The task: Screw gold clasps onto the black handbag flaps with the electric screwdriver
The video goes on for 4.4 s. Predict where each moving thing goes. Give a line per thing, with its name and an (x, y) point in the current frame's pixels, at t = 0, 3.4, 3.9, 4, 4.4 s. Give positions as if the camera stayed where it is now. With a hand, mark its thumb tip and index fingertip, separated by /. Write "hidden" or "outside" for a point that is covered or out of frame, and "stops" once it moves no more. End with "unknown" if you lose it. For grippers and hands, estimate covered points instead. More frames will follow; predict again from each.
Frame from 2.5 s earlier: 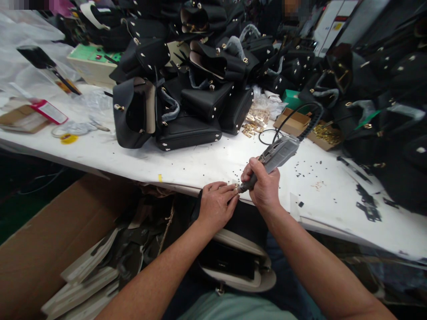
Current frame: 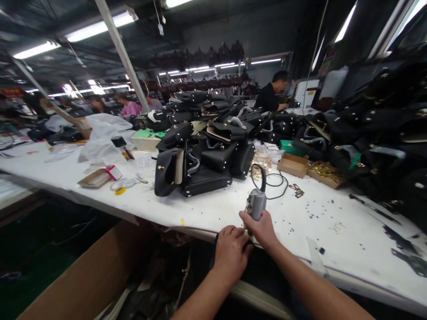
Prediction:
grey electric screwdriver: (256, 206) (265, 215) stops

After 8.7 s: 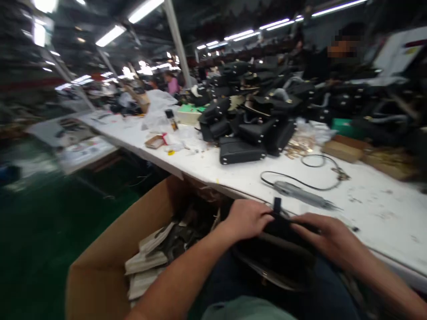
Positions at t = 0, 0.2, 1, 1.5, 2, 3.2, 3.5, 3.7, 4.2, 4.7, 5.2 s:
black handbag with beige lining: (275, 249) (279, 249) (273, 240) (274, 248) (285, 246) (290, 229) (291, 228) (292, 230) (294, 222) (293, 217) (280, 212)
left hand: (276, 221)/(271, 221) (275, 216)/(272, 216) (280, 212)/(273, 215) (280, 220)/(274, 222) (279, 215)/(274, 215) (289, 201)/(287, 200) (291, 201)/(289, 200) (290, 200)/(288, 200) (288, 201)/(287, 201) (283, 206)/(284, 204) (285, 213)/(284, 207)

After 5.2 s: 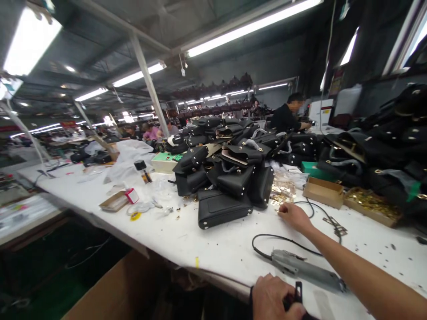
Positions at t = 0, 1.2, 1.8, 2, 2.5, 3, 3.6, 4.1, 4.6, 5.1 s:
black handbag with beige lining: (294, 311) outside outside outside outside outside outside stops
small gold clasp: (280, 212) (303, 260) (299, 284) hidden hidden hidden (300, 280) (299, 276) (298, 274) (298, 283)
left hand: (301, 313)/(296, 299) (300, 302)/(299, 299) (297, 297)/(299, 292) (300, 299)/(299, 290) unknown
right hand: (282, 214)/(281, 214) (313, 265)/(303, 259) (306, 290)/(303, 282) unknown

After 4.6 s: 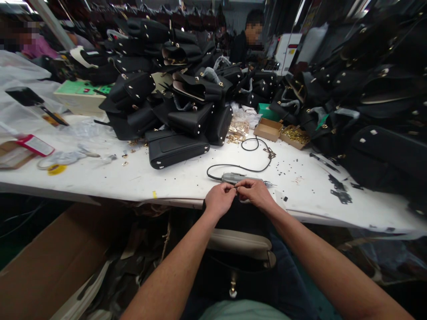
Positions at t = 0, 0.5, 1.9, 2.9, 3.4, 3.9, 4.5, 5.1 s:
left hand: (234, 190)/(235, 192) (233, 207)/(238, 201) (235, 204)/(238, 200) (234, 206)/(238, 202) stops

